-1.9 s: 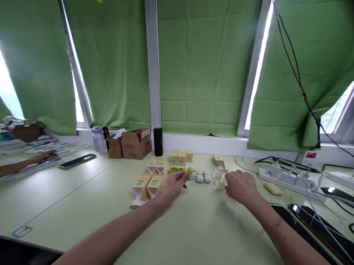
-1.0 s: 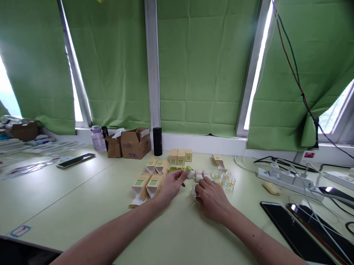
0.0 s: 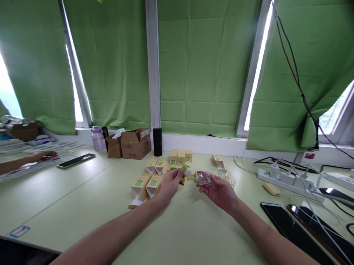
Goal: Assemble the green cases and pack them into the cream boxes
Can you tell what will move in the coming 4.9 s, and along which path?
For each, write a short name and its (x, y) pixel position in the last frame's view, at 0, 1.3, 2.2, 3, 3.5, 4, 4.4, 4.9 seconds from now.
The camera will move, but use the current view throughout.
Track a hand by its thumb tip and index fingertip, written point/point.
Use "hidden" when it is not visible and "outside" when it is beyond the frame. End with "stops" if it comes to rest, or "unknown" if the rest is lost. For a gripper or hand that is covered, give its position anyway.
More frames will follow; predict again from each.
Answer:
green case top with white insert: (186, 170) (187, 170) (189, 172) (192, 175) (192, 177) (193, 178) stops
clear plastic case base: (203, 179) (201, 179) (198, 183) stops
left hand: (185, 169)/(187, 176) (186, 169)/(188, 177) (189, 173)/(189, 177) (192, 176)/(192, 179) (194, 179)/(192, 180) (194, 180)/(193, 180) (195, 182)/(191, 187) (195, 182)/(191, 173)
right hand: (209, 173)/(199, 174) (199, 185)/(203, 170) (200, 185)/(199, 176) (197, 186)/(198, 176) (197, 186)/(198, 176) (197, 187)/(197, 175) (195, 189)/(197, 176) (197, 184)/(199, 173)

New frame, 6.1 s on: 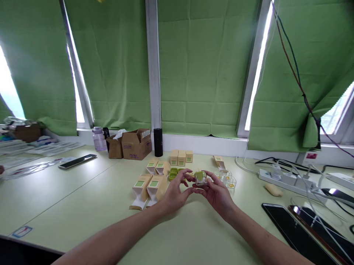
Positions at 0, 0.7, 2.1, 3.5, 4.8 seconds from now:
green case top with white insert: (200, 177) (200, 177) (194, 178) (195, 193) hidden
clear plastic case base: (200, 182) (202, 182) (198, 179) (195, 201) hidden
cream box with green label: (220, 163) (220, 163) (220, 163) (218, 161) (187, 166)
left hand: (195, 188)/(192, 173) (194, 188)/(193, 175) (194, 188)/(192, 173) (196, 205)/(197, 190) (186, 170)/(189, 174)
right hand: (207, 179)/(203, 173) (208, 177)/(204, 171) (205, 190)/(203, 174) (213, 166)/(215, 163) (197, 195)/(185, 181)

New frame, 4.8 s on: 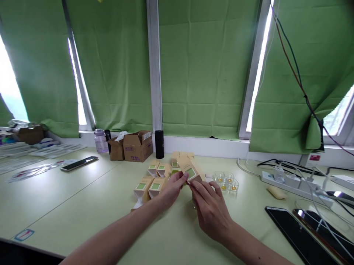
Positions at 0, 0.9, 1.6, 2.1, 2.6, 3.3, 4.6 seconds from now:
cream box with green label: (190, 169) (197, 187) (197, 190) (198, 192) (190, 171) (196, 176) (196, 179)
left hand: (188, 173)/(191, 177) (194, 187)/(193, 178) (192, 189)/(190, 184) (196, 194)/(192, 181) (193, 183)/(189, 171) (191, 176)/(187, 169) (193, 184)/(193, 174)
right hand: (200, 198)/(188, 185) (210, 191)/(205, 177) (209, 194)/(202, 190) (211, 194)/(210, 180) (210, 193)/(209, 180) (208, 193)/(199, 182) (204, 188)/(200, 176)

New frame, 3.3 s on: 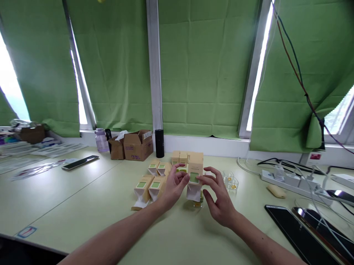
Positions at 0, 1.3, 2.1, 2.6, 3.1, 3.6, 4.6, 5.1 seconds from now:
left hand: (190, 174)/(186, 167) (192, 182)/(192, 172) (192, 183)/(194, 175) (194, 185)/(195, 175) (201, 201)/(197, 170) (196, 188)/(194, 172) (193, 182)/(191, 175) (193, 181)/(192, 175)
right hand: (207, 190)/(197, 179) (203, 185)/(199, 174) (202, 183)/(200, 175) (204, 181)/(202, 175) (206, 179)/(204, 172) (204, 182)/(200, 173) (202, 189)/(198, 176) (201, 187)/(198, 176)

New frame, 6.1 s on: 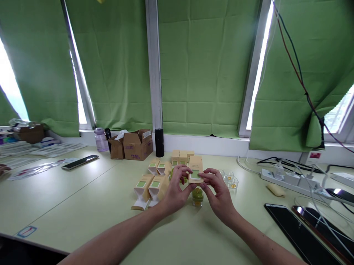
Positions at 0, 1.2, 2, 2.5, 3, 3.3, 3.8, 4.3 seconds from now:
green case top with white insert: (197, 194) (197, 194) (197, 194) (197, 194) (202, 190) (205, 186) stops
clear plastic case base: (197, 202) (197, 202) (197, 202) (197, 202) (202, 197) (205, 194) stops
cream box with green label: (195, 172) (194, 171) (193, 165) (187, 168) (188, 174) (193, 188) stops
left hand: (195, 183)/(192, 174) (194, 183)/(191, 174) (188, 177)/(187, 163) (188, 172)/(181, 165) (187, 179)/(185, 169) (189, 193)/(191, 179) (190, 183)/(192, 182) (190, 179)/(191, 172)
right hand: (203, 183)/(199, 176) (202, 183)/(198, 175) (201, 192)/(195, 176) (200, 196)/(193, 187) (206, 196)/(203, 187) (209, 193)/(207, 184) stops

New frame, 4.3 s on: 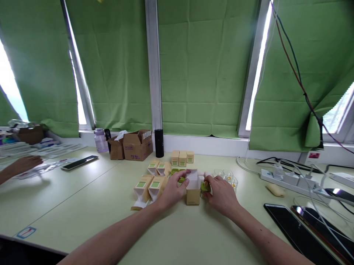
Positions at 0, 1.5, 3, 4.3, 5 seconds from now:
green case top with white insert: (205, 186) (207, 180) (198, 182) (195, 190) (195, 191)
clear plastic case base: (205, 194) (207, 186) (197, 188) hidden hidden
left hand: (189, 180)/(190, 172) (184, 189)/(191, 173) stops
right hand: (209, 193)/(206, 184) (210, 185)/(208, 178) (201, 188)/(198, 179) (199, 186)/(195, 190) (200, 187)/(194, 191)

